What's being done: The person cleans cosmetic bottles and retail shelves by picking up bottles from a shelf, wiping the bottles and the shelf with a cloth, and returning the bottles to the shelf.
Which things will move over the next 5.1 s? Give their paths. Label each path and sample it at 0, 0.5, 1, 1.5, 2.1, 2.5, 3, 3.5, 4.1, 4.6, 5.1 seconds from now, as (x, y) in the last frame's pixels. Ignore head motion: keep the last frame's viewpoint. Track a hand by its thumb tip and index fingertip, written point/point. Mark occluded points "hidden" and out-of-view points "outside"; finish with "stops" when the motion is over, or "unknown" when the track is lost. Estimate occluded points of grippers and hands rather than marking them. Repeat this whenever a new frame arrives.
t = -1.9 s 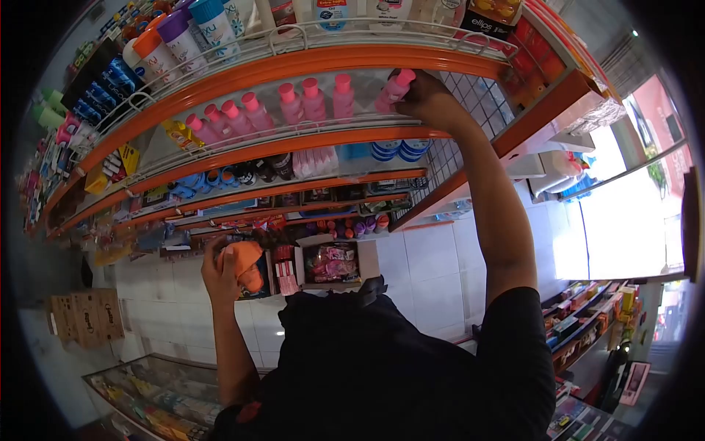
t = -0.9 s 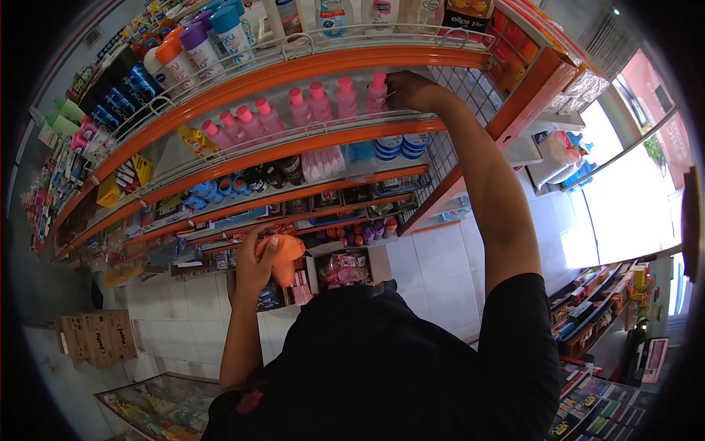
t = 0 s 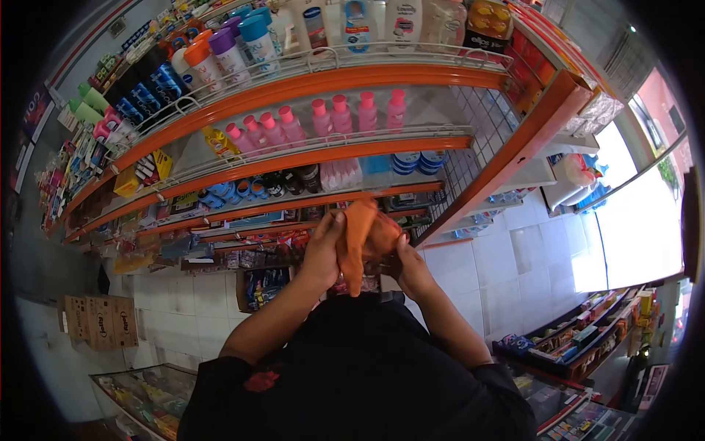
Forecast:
orange cleaning cloth: (361, 239) (405, 250) (389, 234) (370, 232) (362, 226) (370, 242) (397, 254) (442, 249) (449, 232) (393, 226) (318, 229)
small pink bottle: (367, 112) (367, 112) (367, 112) (367, 112) (367, 112) (367, 112) (367, 112) (369, 111) (378, 142) (370, 206) (314, 216)
left hand: (338, 217)/(346, 211) (380, 218)/(402, 225) (361, 230)/(367, 223) (338, 233)/(341, 216) (313, 220)/(320, 212) (360, 250)/(368, 223) (383, 238)/(378, 222) (381, 122)/(367, 88) (384, 137)/(369, 121) (373, 214)/(360, 197) (315, 218)/(313, 207)
right hand: (389, 245)/(374, 239) (427, 243)/(430, 240) (434, 219)/(422, 218) (409, 220)/(401, 213) (419, 216)/(410, 210) (388, 264)/(380, 225) (398, 244)/(388, 236) (449, 243)/(439, 236) (456, 226)/(447, 222) (395, 205)/(389, 201) (325, 251)/(333, 216)

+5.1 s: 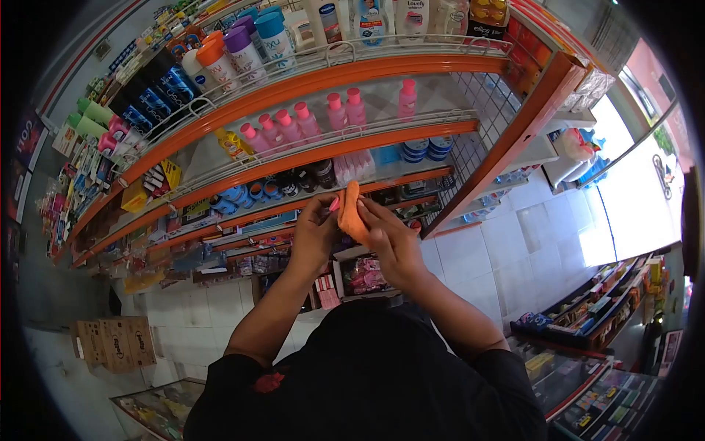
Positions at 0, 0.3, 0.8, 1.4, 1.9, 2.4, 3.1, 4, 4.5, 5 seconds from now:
orange cleaning cloth: (351, 216) (351, 235) (388, 205) (430, 237) (413, 223) (423, 207) (436, 212) (456, 220) (453, 224) (453, 225)
small pink bottle: (338, 207) (340, 226) (367, 194) (403, 224) (391, 190) (398, 187) (400, 136) (391, 104) stops
left hand: (343, 207)/(339, 198) (341, 228)/(340, 210) (369, 195)/(364, 179) (392, 215)/(394, 194) (378, 198)/(374, 180) (395, 196)/(386, 180) (411, 151)/(399, 114) (390, 110)/(383, 84) (393, 111)/(387, 88) (394, 108)/(383, 77)
right hand: (361, 237)/(364, 203) (352, 245)/(358, 219) (389, 226)/(388, 191) (421, 216)/(393, 241) (411, 203)/(398, 211) (417, 186)/(411, 195) (430, 192)/(420, 205) (453, 202)/(447, 216) (449, 206)/(443, 218) (448, 208)/(444, 221)

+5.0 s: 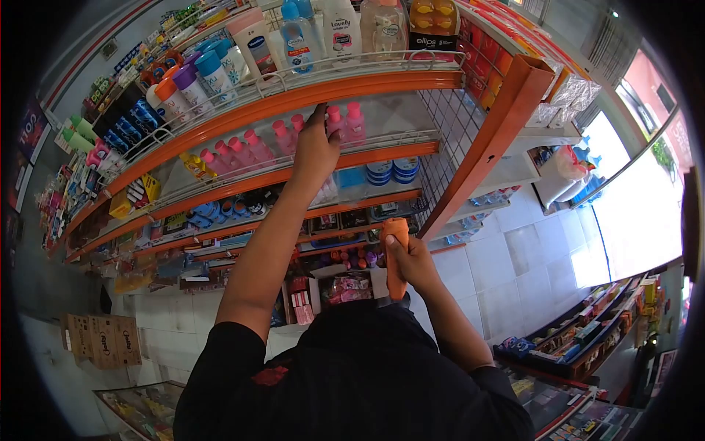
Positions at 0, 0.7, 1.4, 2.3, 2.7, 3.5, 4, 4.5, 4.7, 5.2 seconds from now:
orange cleaning cloth: (395, 254) (388, 254) (389, 251) (351, 239) (355, 225) (358, 263) (366, 255) (349, 214) (343, 218) (350, 229)
small pink bottle: (298, 127) (300, 132) (306, 141) (333, 218) (332, 214) (329, 230) (331, 227) (323, 218) (329, 220) (326, 224)
left hand: (338, 132)/(327, 101) (308, 137)/(289, 114) (306, 143)/(293, 130) (334, 226)/(334, 207) (334, 217)/(321, 205) (312, 219)/(319, 204) (335, 242)/(338, 212) (331, 232)/(323, 204) (332, 235)/(327, 209) (339, 236)/(321, 210)
right hand: (389, 236)/(388, 249) (381, 238)/(380, 250) (393, 229)/(381, 235) (344, 230)/(333, 235) (360, 197)/(347, 189) (353, 242)/(330, 245) (367, 219)/(342, 240) (356, 208)/(355, 194) (343, 221)/(341, 204) (348, 234)/(349, 213)

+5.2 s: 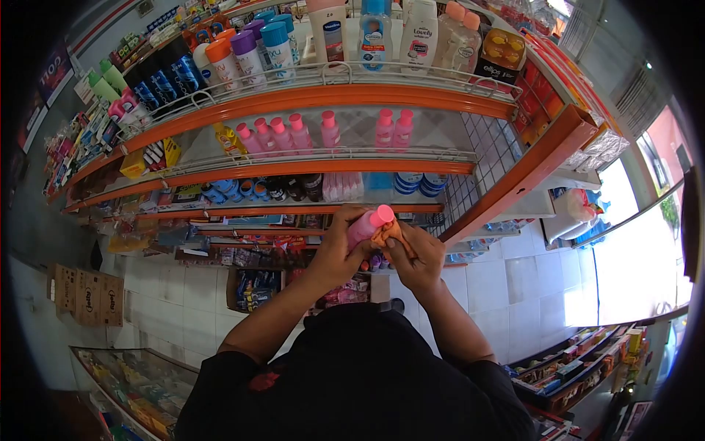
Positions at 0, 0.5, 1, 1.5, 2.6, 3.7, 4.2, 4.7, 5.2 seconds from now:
orange cleaning cloth: (391, 236) (376, 241) (379, 244) (396, 245) (390, 249) (415, 256) (424, 258) stops
small pink bottle: (367, 226) (382, 226) (369, 233) (361, 244) (368, 238) (347, 139) (364, 127) (368, 129) (369, 130)
left hand: (377, 240)/(365, 211) (372, 245)/(368, 227) (369, 244)/(355, 225) (374, 258)/(359, 233) (341, 229)/(375, 221) (352, 149)/(336, 125) (368, 136)/(361, 108) (371, 133)/(364, 111) (367, 124)/(365, 112)
right hand: (387, 241)/(394, 220) (372, 247)/(380, 230) (380, 249)/(389, 232) (386, 257)/(390, 222) (375, 260)/(384, 228) (413, 253)/(409, 244) (422, 257)/(419, 253) stops

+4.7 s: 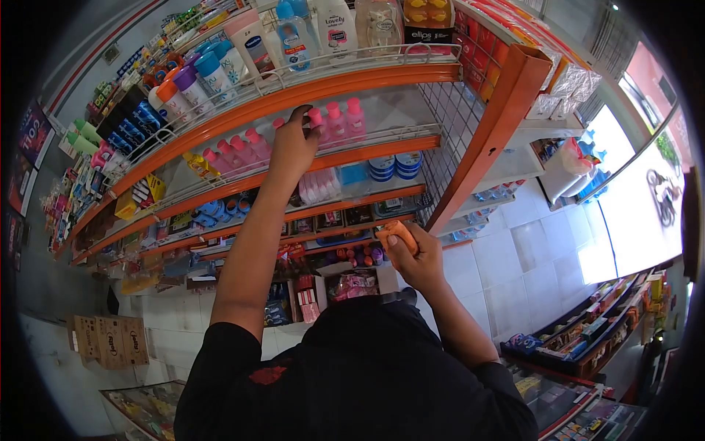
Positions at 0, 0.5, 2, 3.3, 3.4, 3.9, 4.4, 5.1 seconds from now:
orange cleaning cloth: (397, 237) (393, 237) (386, 247) (346, 238) (351, 245) (336, 230) (338, 233) (348, 241)
small pink bottle: (279, 126) (279, 126) (277, 150) (330, 217) (331, 220) (314, 219) (310, 227) (321, 231)
left hand: (321, 129)/(310, 110) (315, 121)/(312, 111) (289, 158)/(271, 147) (342, 240)/(343, 214) (323, 231)/(334, 207) (324, 228)/(325, 206) (329, 233)/(316, 225) (324, 238)/(317, 217)
right hand: (393, 238)/(392, 235) (389, 237)/(390, 234) (403, 221)/(391, 215) (355, 214)/(344, 219) (359, 209)/(340, 215) (331, 235)/(336, 216) (336, 254)/(331, 210) (344, 248)/(337, 222)

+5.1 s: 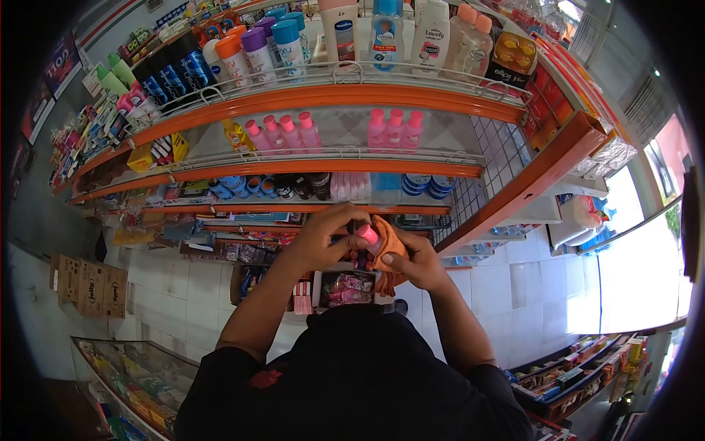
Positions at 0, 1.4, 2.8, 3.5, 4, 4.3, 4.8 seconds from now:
orange cleaning cloth: (387, 252) (403, 249) (363, 262) (390, 238) (405, 243) (417, 239) (430, 245)
small pink bottle: (371, 240) (389, 237) (379, 224) (375, 244) (376, 247) (343, 192) (344, 167)
left hand: (371, 247)/(364, 223) (386, 255)/(382, 218) (387, 240)/(390, 204) (389, 263)/(388, 226) (385, 262)/(388, 232) (344, 199)/(353, 174) (351, 186)/(344, 159)
right hand: (383, 260)/(378, 231) (390, 257)/(399, 228) (373, 274)/(369, 245) (392, 250)/(396, 221) (402, 255)/(412, 237) (410, 246)/(424, 233) (425, 246)/(437, 237)

